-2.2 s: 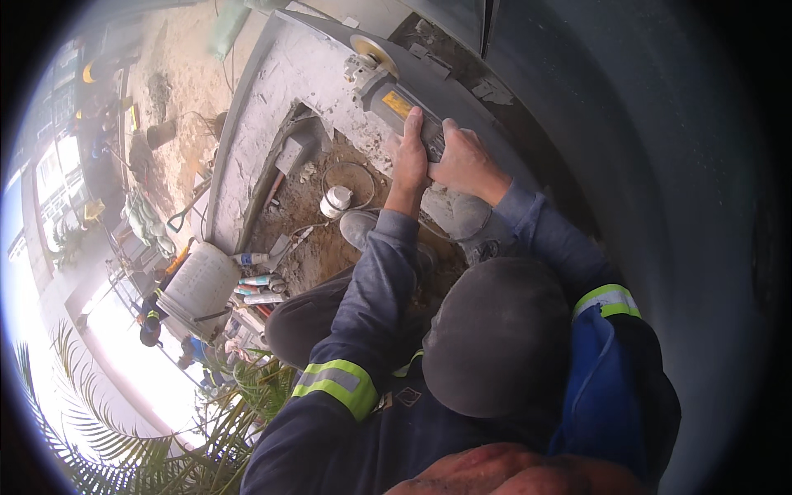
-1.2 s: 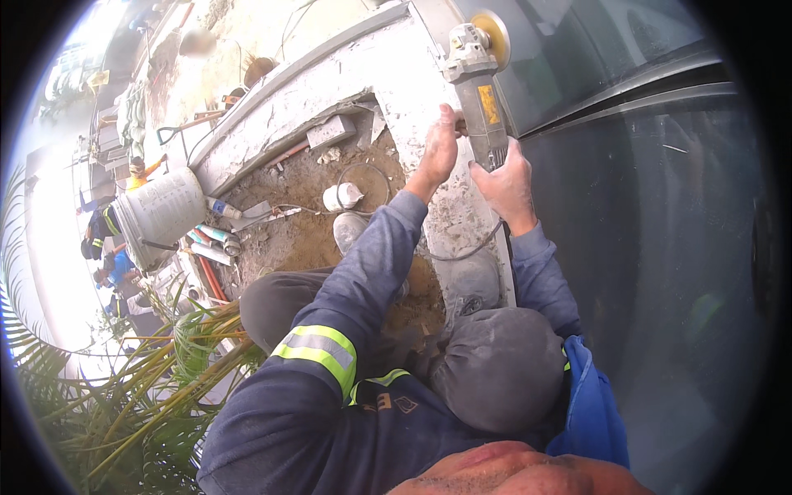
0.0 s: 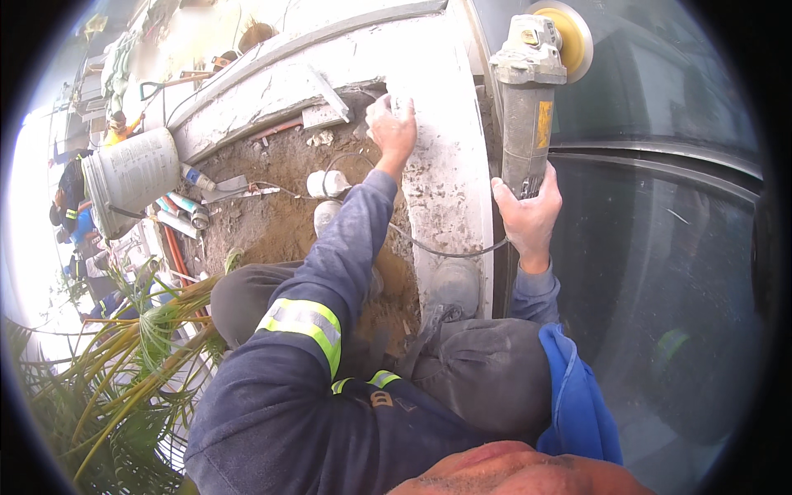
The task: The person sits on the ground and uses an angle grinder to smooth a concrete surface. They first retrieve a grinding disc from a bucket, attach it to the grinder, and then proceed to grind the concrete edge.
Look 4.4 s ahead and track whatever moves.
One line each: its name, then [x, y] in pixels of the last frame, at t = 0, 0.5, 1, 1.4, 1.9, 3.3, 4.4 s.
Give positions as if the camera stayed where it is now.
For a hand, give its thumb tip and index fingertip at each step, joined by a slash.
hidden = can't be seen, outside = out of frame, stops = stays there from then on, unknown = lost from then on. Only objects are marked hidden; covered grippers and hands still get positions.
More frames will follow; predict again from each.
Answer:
gray angle grinder with yellow disc: [530, 105] [511, 98] [441, 133] [478, 166] [426, 98] [409, 168] [431, 213]
left hand: [410, 102]/[386, 99] [406, 114]/[402, 119] [465, 179]/[470, 170] [484, 195]/[496, 204] [445, 110]/[448, 113] [435, 158]/[442, 167] [454, 227]/[448, 212]
right hand: [500, 182]/[524, 154] [489, 172]/[506, 147] [447, 202]/[466, 180] [472, 235]/[494, 209] [448, 209]/[485, 165] [472, 349]/[486, 342] [480, 309]/[517, 281]

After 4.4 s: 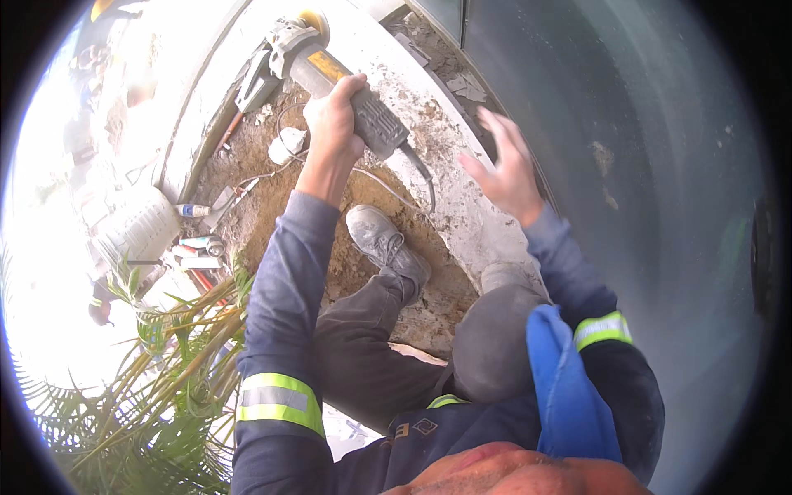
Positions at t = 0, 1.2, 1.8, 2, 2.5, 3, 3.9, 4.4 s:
gray angle grinder with yellow disc: [332, 82] [350, 29] [354, 26] [355, 26] [357, 25] [352, 21] [351, 21] [358, 23]
left hand: [359, 78]/[356, 77] [360, 29]/[373, 33] [373, 30]/[378, 34] [373, 31]/[379, 35] [372, 28]/[381, 33] [367, 22]/[376, 28] [363, 25]/[374, 29] [376, 27]/[383, 33]
right hand: [462, 158]/[486, 108] [376, 87]/[378, 38] [380, 85]/[396, 59] [380, 84]/[396, 59] [383, 82]/[396, 60] [373, 79]/[380, 64] [379, 76]/[383, 62] [392, 83]/[393, 66]

